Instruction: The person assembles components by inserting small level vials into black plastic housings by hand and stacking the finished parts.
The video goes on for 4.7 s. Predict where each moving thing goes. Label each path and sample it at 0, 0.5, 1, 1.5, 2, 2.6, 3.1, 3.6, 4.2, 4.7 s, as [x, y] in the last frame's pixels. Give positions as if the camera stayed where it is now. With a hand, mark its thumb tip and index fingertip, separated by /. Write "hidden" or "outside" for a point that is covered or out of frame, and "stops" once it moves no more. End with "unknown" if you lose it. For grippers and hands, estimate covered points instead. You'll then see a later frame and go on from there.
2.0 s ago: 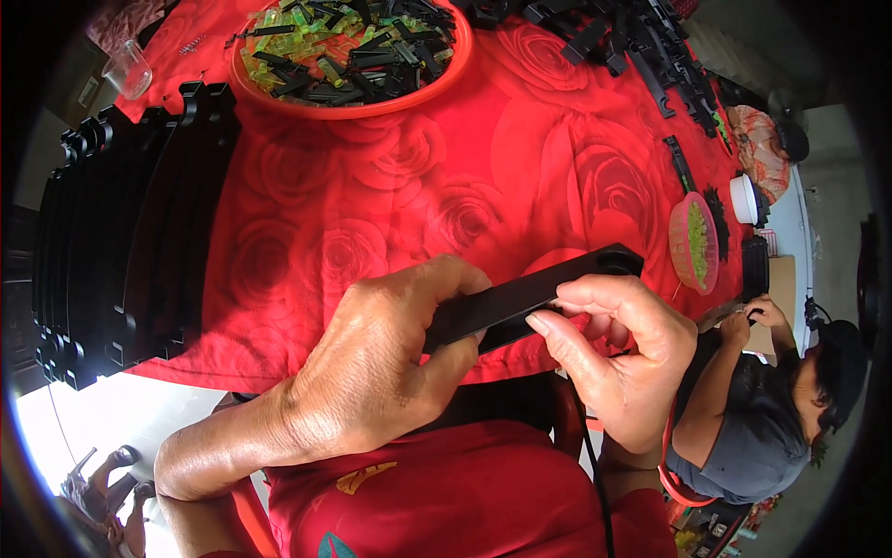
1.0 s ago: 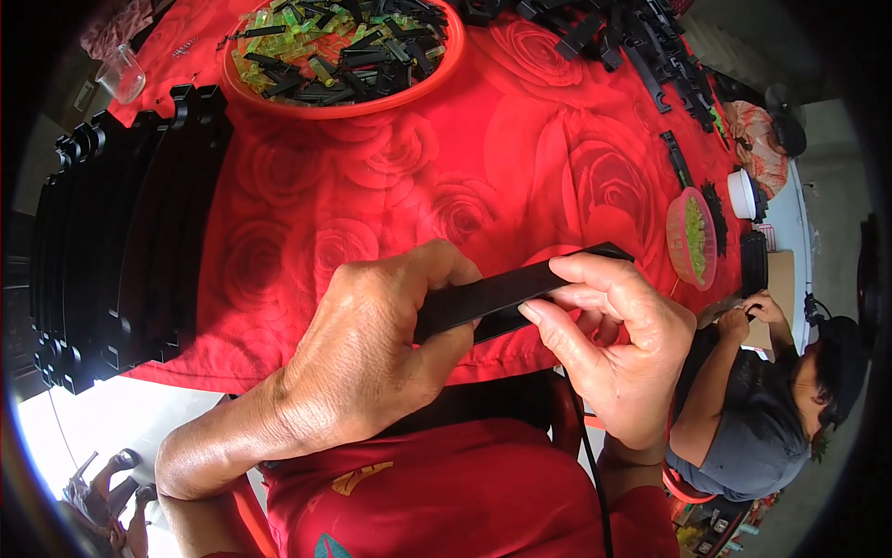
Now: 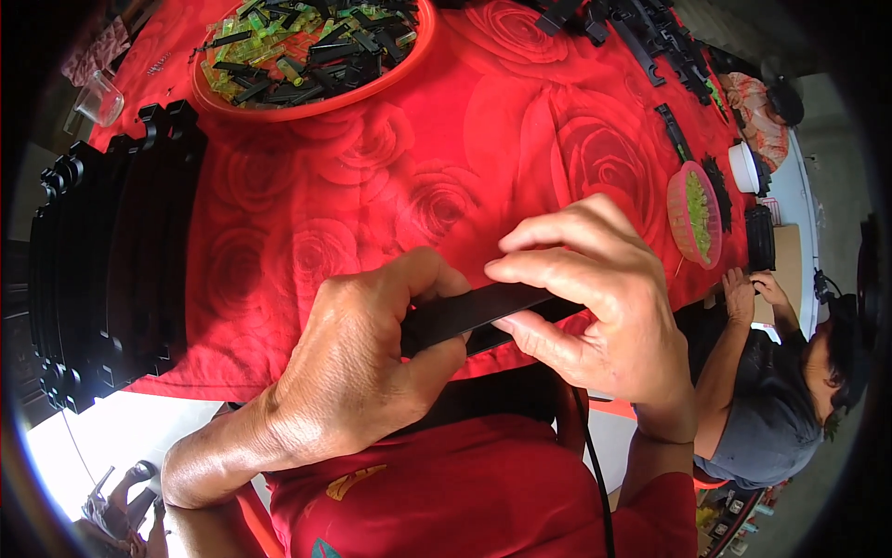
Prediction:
long black plastic level housing: [481, 311] [476, 318] [470, 322] [463, 324] [455, 330] [447, 332] [439, 309] [435, 315] [413, 305] [414, 300]
left hand: [446, 337]/[459, 310] [447, 341]/[460, 315] [446, 345]/[456, 316] [444, 342]/[446, 317] [429, 348]/[437, 324] [429, 350]/[428, 325] [389, 335]/[392, 314] [389, 339]/[393, 316] [358, 328]/[366, 292] [403, 320]/[402, 277]
right hand: [510, 311]/[502, 266] [505, 325]/[490, 300] [504, 333]/[487, 303] [496, 335]/[475, 303] [487, 337]/[475, 310] [479, 345]/[457, 302] [499, 333]/[493, 292] [481, 330]/[474, 307] [457, 323]/[450, 301] [455, 324]/[446, 300]

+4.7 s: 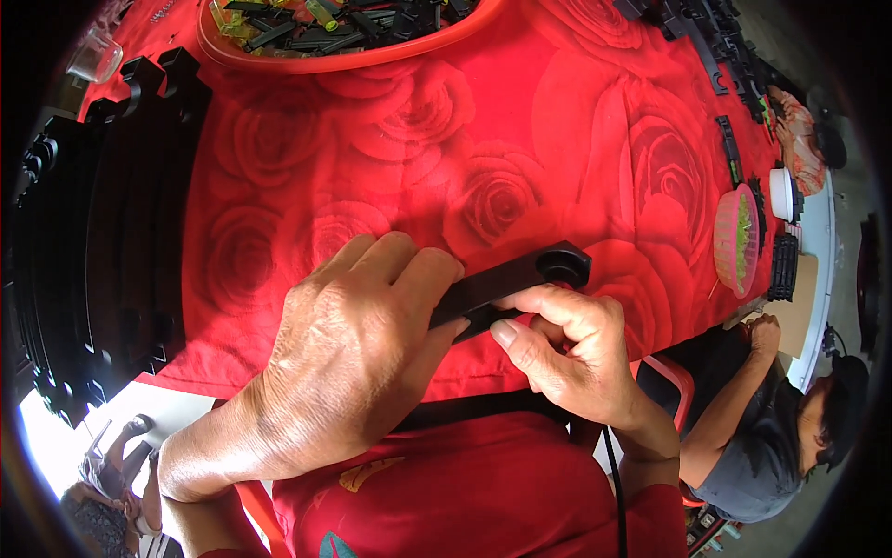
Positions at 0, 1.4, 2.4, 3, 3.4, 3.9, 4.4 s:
long black plastic level housing: [453, 304] [452, 304] [446, 300] [436, 302] [431, 301] stops
left hand: [438, 326]/[443, 279] [437, 315]/[431, 289] [379, 410]/[381, 341] [382, 423]/[382, 331] [315, 437]/[303, 317] [350, 408]/[344, 259] [403, 395]/[402, 230]
right hand: [496, 335]/[487, 305] [492, 353]/[481, 312] [467, 318]/[473, 296] [468, 314]/[472, 297] [468, 320]/[473, 304] [463, 320]/[467, 300] [466, 317]/[470, 293]

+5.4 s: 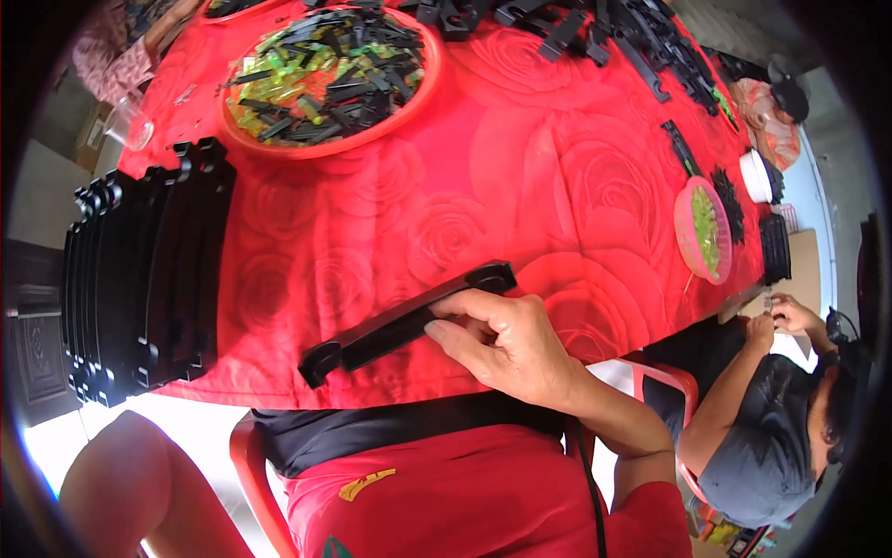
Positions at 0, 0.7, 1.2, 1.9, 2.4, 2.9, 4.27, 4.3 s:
long black plastic level housing: [406, 322] [404, 330] [416, 326] [433, 347] [440, 357] [443, 374] [444, 389] [444, 389]
left hand: [382, 294]/[369, 184] [391, 358]/[388, 264] [402, 344]/[403, 312] [424, 366]/[425, 335] [435, 375]/[434, 350] [442, 389]/[440, 367] [444, 409]/[444, 394] [444, 408]/[444, 393]
right hand: [434, 333]/[438, 317] [438, 345]/[440, 323] [449, 343]/[438, 323] [459, 371]/[450, 343] [469, 385]/[462, 357] [482, 407]/[467, 374] [477, 395]/[467, 371] [477, 395]/[466, 371]

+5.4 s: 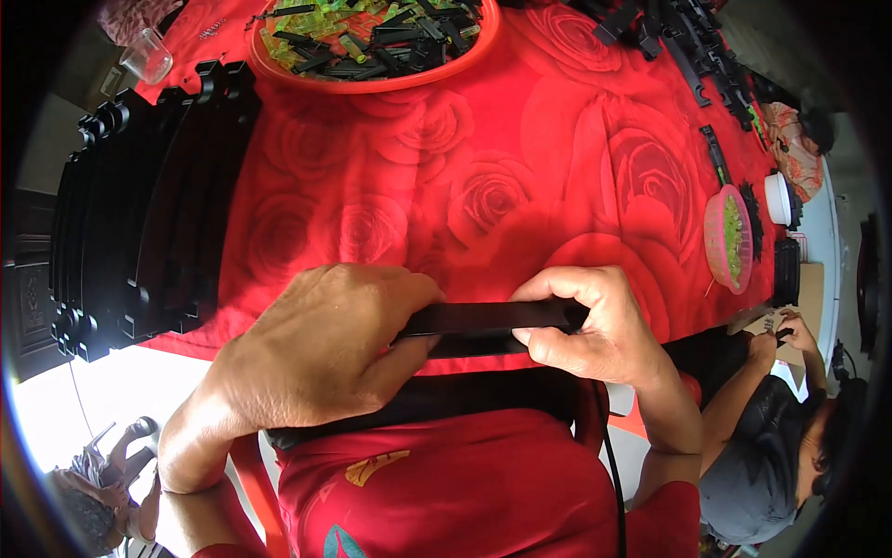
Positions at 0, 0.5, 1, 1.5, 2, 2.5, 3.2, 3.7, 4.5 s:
left hand: [413, 343]/[424, 309] [444, 344]/[445, 330] [447, 338]/[448, 302] [460, 334]/[450, 313] [468, 330]/[449, 313] [471, 331]/[451, 313] [468, 330]/[448, 312] [465, 327]/[445, 307] [421, 350]/[412, 319]
right hand: [521, 337]/[517, 320] [536, 343]/[523, 318] [519, 337]/[507, 316] [513, 334]/[496, 310] [512, 333]/[498, 308] [514, 335]/[500, 312] [517, 334]/[501, 311] [513, 331]/[496, 305] [507, 340]/[493, 311]

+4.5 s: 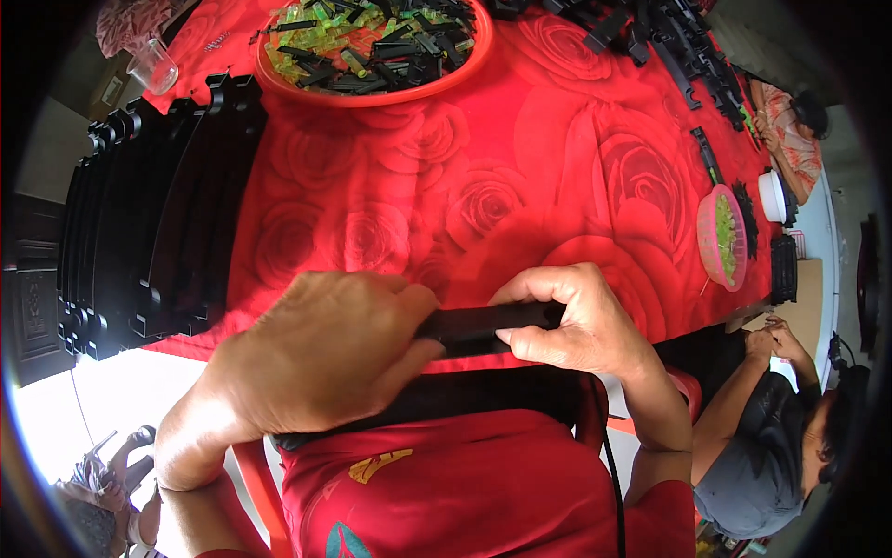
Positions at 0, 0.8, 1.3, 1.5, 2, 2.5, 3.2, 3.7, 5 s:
long black plastic level housing: [453, 329] [462, 335] [458, 345] [458, 344] [454, 345] [456, 288] [464, 285] [464, 296] [448, 288]
left hand: [423, 350]/[414, 321] [440, 349]/[437, 329] [436, 361]/[438, 340] [436, 361]/[439, 340] [432, 360]/[434, 341] [424, 320]/[420, 308] [466, 400]/[450, 264] [460, 434]/[483, 333] [461, 398]/[436, 315]
right hand: [505, 340]/[491, 313] [525, 343]/[510, 313] [521, 355]/[507, 323] [521, 355]/[508, 328] [519, 354]/[510, 337] [548, 278]/[560, 241] [486, 293]/[491, 255] [483, 283]/[480, 265] [457, 272]/[457, 244]

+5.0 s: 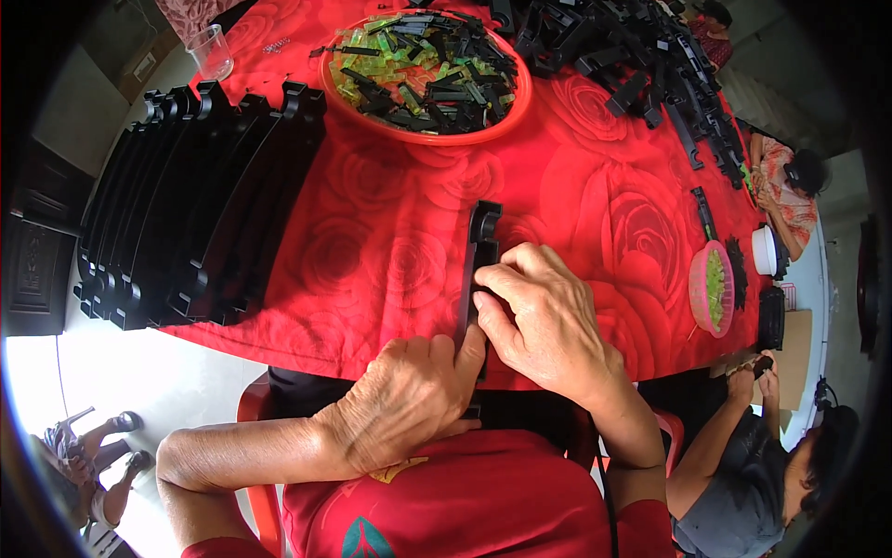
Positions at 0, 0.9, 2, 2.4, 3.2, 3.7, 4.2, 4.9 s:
left hand: [472, 415]/[460, 336] [470, 414]/[454, 350] [411, 327]/[456, 299] [444, 331]/[439, 290] [446, 319]/[438, 305] [447, 311]/[447, 285] [447, 320]/[447, 295] [450, 345]/[453, 306]
right hand: [484, 300]/[486, 276] [485, 298]/[490, 285] [502, 326]/[521, 270] [474, 349]/[492, 303] [447, 365]/[459, 314] [451, 370]/[457, 314] [457, 374]/[458, 329] [488, 368]/[479, 328]

